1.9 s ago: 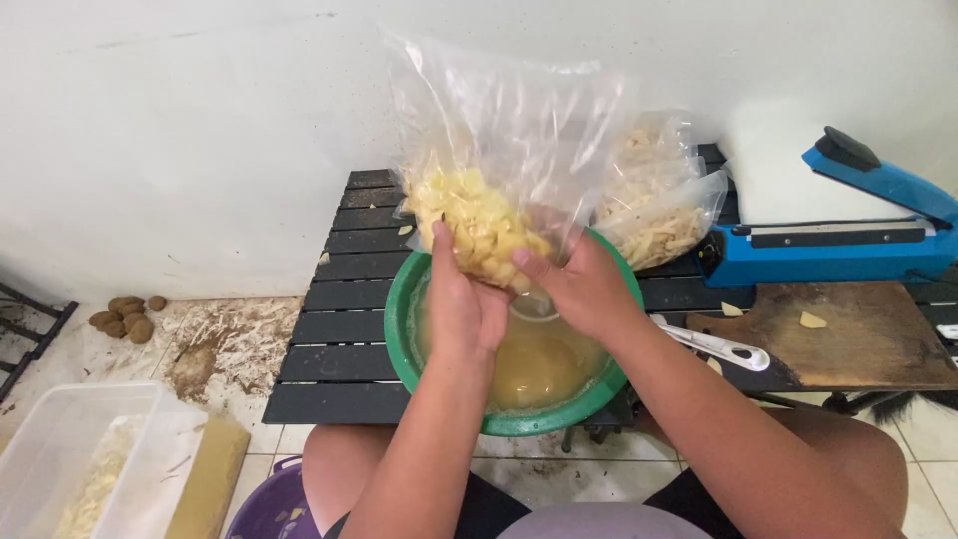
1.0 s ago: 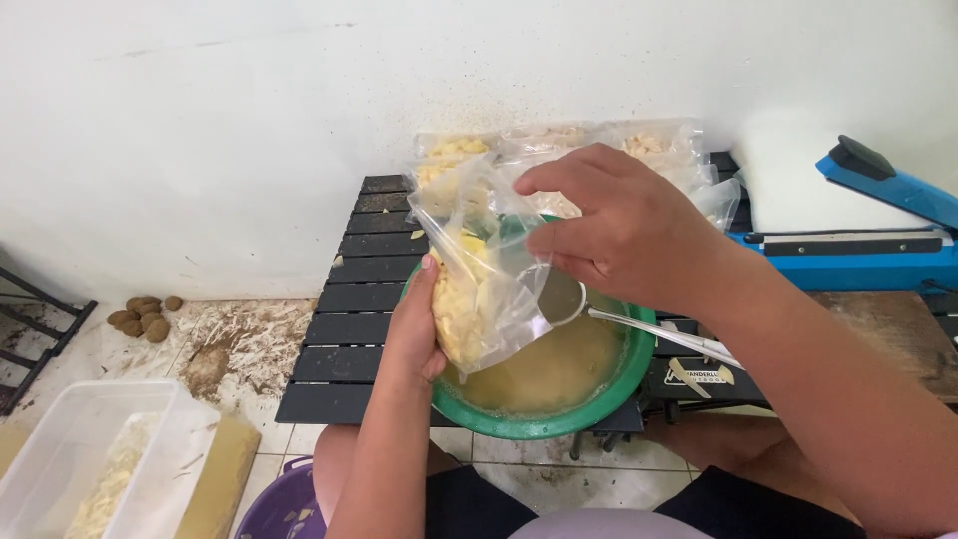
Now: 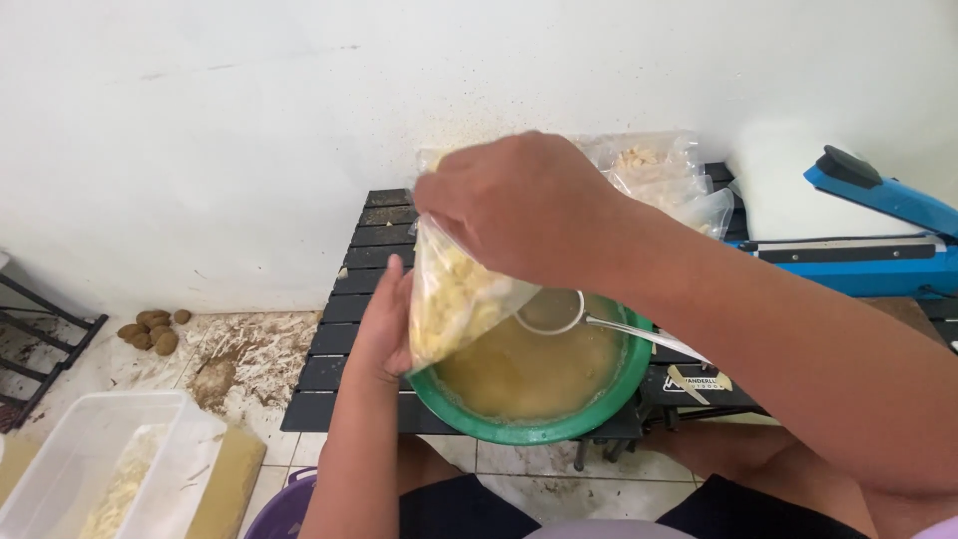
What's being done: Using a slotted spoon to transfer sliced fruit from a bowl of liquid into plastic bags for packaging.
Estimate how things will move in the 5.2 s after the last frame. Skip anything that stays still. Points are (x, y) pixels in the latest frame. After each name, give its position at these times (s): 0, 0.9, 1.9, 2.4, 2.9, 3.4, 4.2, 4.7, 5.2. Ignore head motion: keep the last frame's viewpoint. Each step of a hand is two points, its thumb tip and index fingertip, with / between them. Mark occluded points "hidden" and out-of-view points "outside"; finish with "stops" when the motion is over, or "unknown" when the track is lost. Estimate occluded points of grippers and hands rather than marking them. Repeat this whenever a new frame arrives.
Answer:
clear plastic bag of yellow slices: (461, 292) (400, 284) (365, 305) (372, 306) stops
metal strainer spoon: (581, 317) (581, 317) (586, 296) (565, 335) (558, 341) (564, 346) (590, 347) (576, 338) (570, 338)
left hand: (395, 255)/(458, 256) (314, 320)/(353, 237) (295, 346)/(310, 282) (300, 337)/(332, 271) stops
right hand: (444, 199)/(463, 221) (455, 234)/(407, 224) (708, 348)/(689, 331) (679, 369)/(649, 357) (668, 373)/(645, 360) (679, 385)/(658, 365) (712, 429)/(693, 392) (688, 430)/(668, 385) (685, 429)/(666, 385)

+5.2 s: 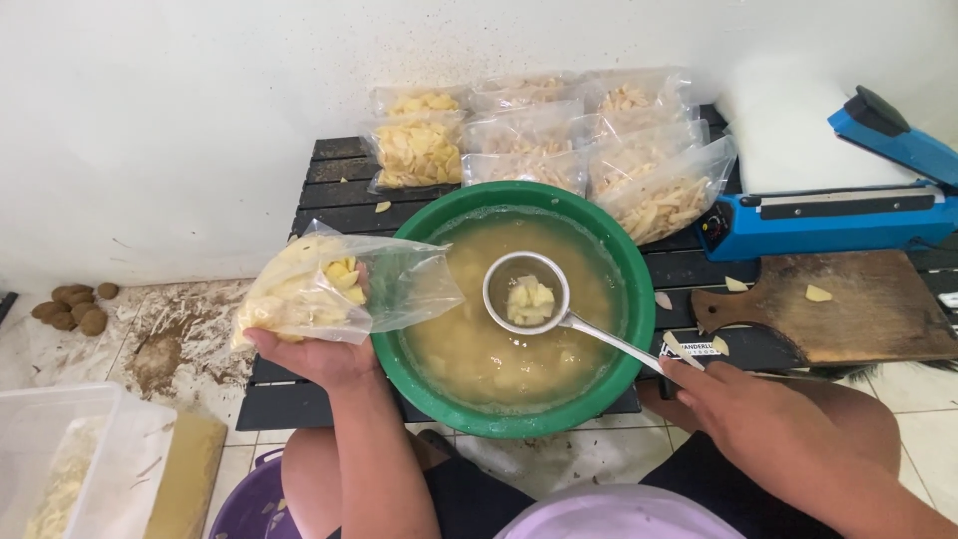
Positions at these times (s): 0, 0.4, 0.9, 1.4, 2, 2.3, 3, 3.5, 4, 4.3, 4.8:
metal strainer spoon: (564, 314) (565, 330) (562, 318) (581, 334) (580, 338) (590, 344) (574, 339) (583, 345) (596, 352) (604, 355) (631, 359)
right hand: (690, 408)/(667, 361) (692, 404)/(659, 361) (686, 409)/(664, 365) (709, 409)/(687, 372) (716, 416)/(692, 376) (729, 422)/(701, 380) (702, 424)/(681, 382) (717, 428)/(693, 382) (755, 429)/(711, 370) (801, 428)/(737, 367) (815, 426)/(772, 372)

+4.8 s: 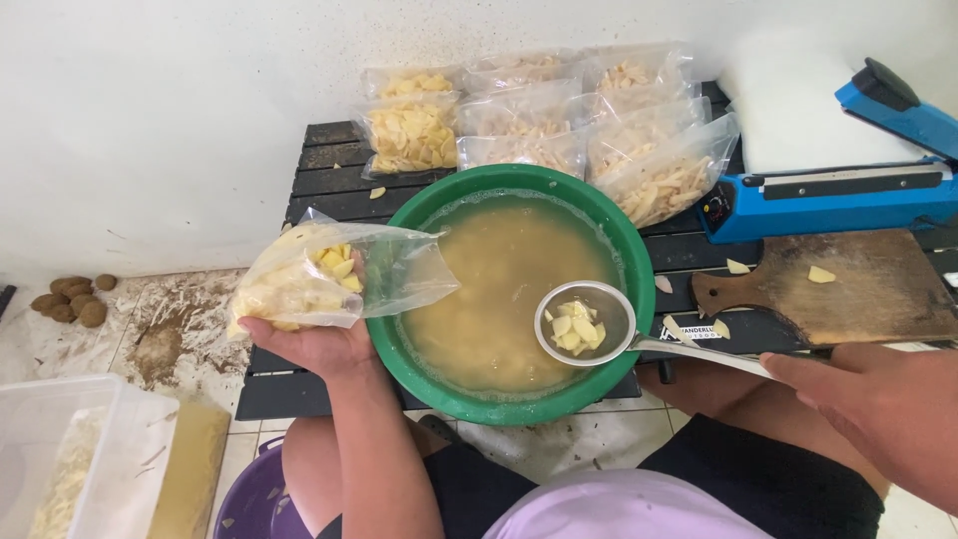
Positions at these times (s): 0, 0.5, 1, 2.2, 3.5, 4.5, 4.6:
metal strainer spoon: (632, 341) (629, 339) (621, 336) (574, 322) (577, 287) (570, 289) (567, 292)
right hand: (819, 406)/(775, 352) (802, 411)/(769, 357) (794, 411)/(759, 355) (717, 405)/(693, 362) (682, 390)/(673, 345) (676, 398)/(664, 354) (674, 399)/(663, 356)

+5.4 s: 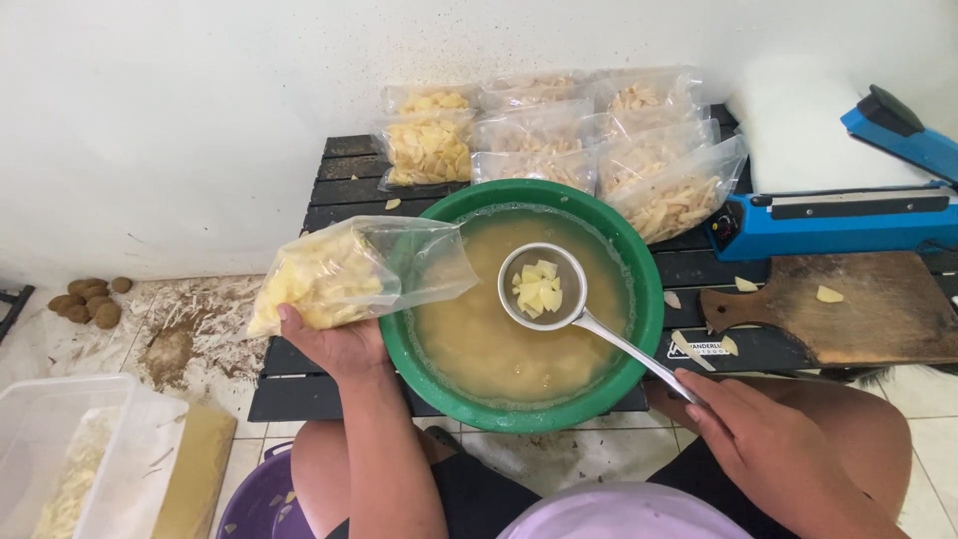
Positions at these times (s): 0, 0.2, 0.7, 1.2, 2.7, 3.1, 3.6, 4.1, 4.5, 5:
clear plastic bag of yellow slices: (353, 271) (350, 272) (341, 281) (334, 267) (336, 259) (353, 260) (359, 265) stops
metal strainer spoon: (578, 314) (586, 297) (575, 319) (579, 323) (578, 323) (594, 299) (594, 303) (590, 308) (597, 316) (599, 316)
left hand: (282, 310)/(299, 244) (277, 308)/(296, 245) (267, 319)/(287, 251) (239, 320)/(266, 236) (258, 323)/(292, 235) (259, 327)/(293, 238) (257, 334)/(295, 238) (266, 332)/(294, 240) (266, 331)/(283, 241) (269, 333)/(290, 248)
right hand: (695, 415)/(682, 372) (701, 411)/(688, 369) (689, 420)/(681, 376) (696, 422)/(686, 381) (695, 423)/(689, 380) (710, 412)/(703, 370) (707, 416)/(699, 376) (706, 411)/(694, 371) (728, 405)/(705, 365) (728, 406)/(705, 369)

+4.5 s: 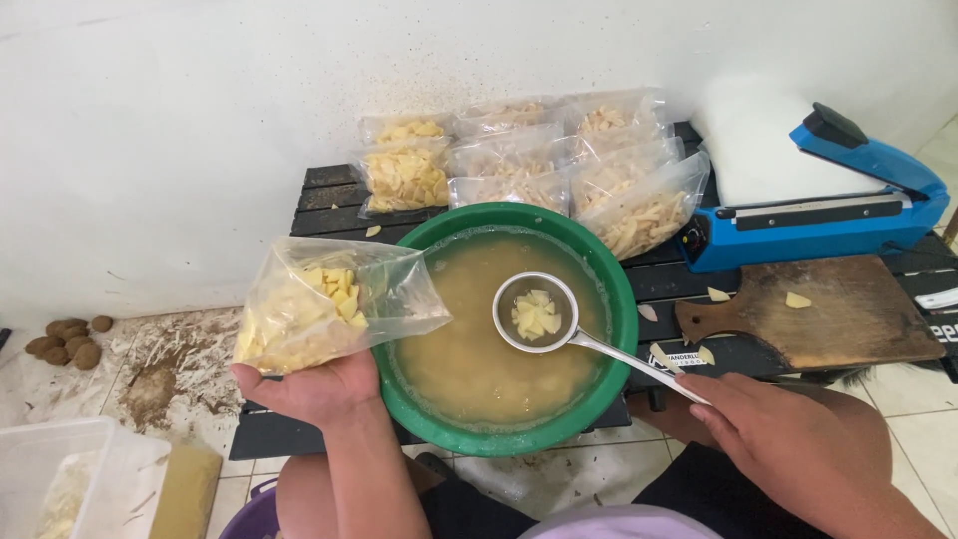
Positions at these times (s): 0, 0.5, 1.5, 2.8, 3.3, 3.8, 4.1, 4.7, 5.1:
metal strainer spoon: (573, 334) (575, 334) (581, 337) (555, 354) (562, 352) (568, 352) (570, 358) (568, 352) (572, 348)
left hand: (238, 369)/(257, 277) (240, 371)/(263, 284) (242, 363)/(263, 287) (243, 359)/(266, 285) (244, 357)/(265, 283) (245, 356)/(268, 285) stops
right hand: (702, 416)/(679, 377) (702, 417)/(679, 381) (712, 415)/(686, 381) (683, 439)/(661, 402) (697, 431)/(674, 392) (701, 432)/(680, 393) (715, 429)/(690, 392) (706, 427)/(682, 391) (707, 434)/(686, 391)

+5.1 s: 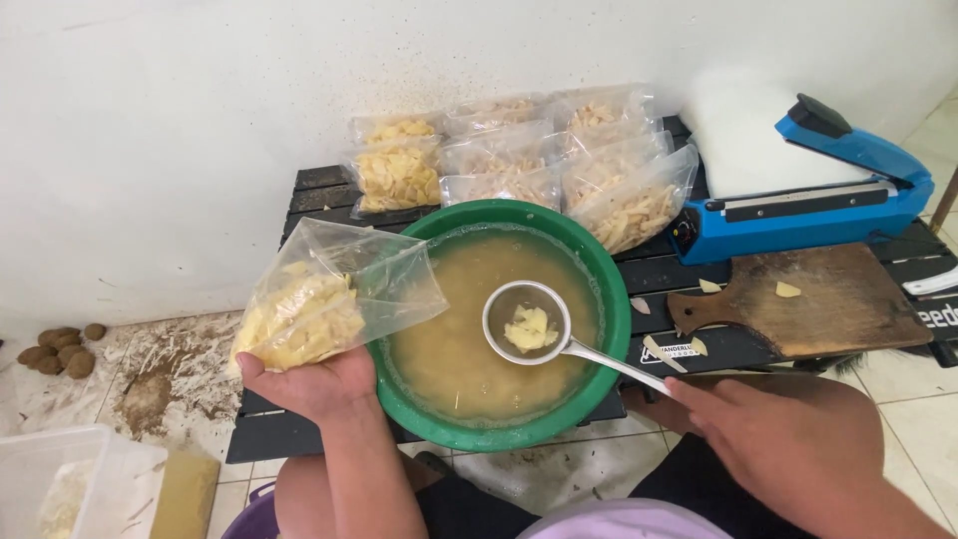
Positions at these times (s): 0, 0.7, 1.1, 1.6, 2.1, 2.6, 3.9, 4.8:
metal strainer spoon: (566, 343) (566, 353) (550, 346) (569, 361) (556, 356) (541, 332) (535, 343) (534, 346)
right hand: (700, 425)/(678, 383) (698, 436)/(672, 399) (676, 439)/(646, 386) (707, 429)/(678, 396) (692, 425)/(661, 395) (647, 436)/(631, 389) (646, 431)/(628, 384) (649, 429)/(627, 380)

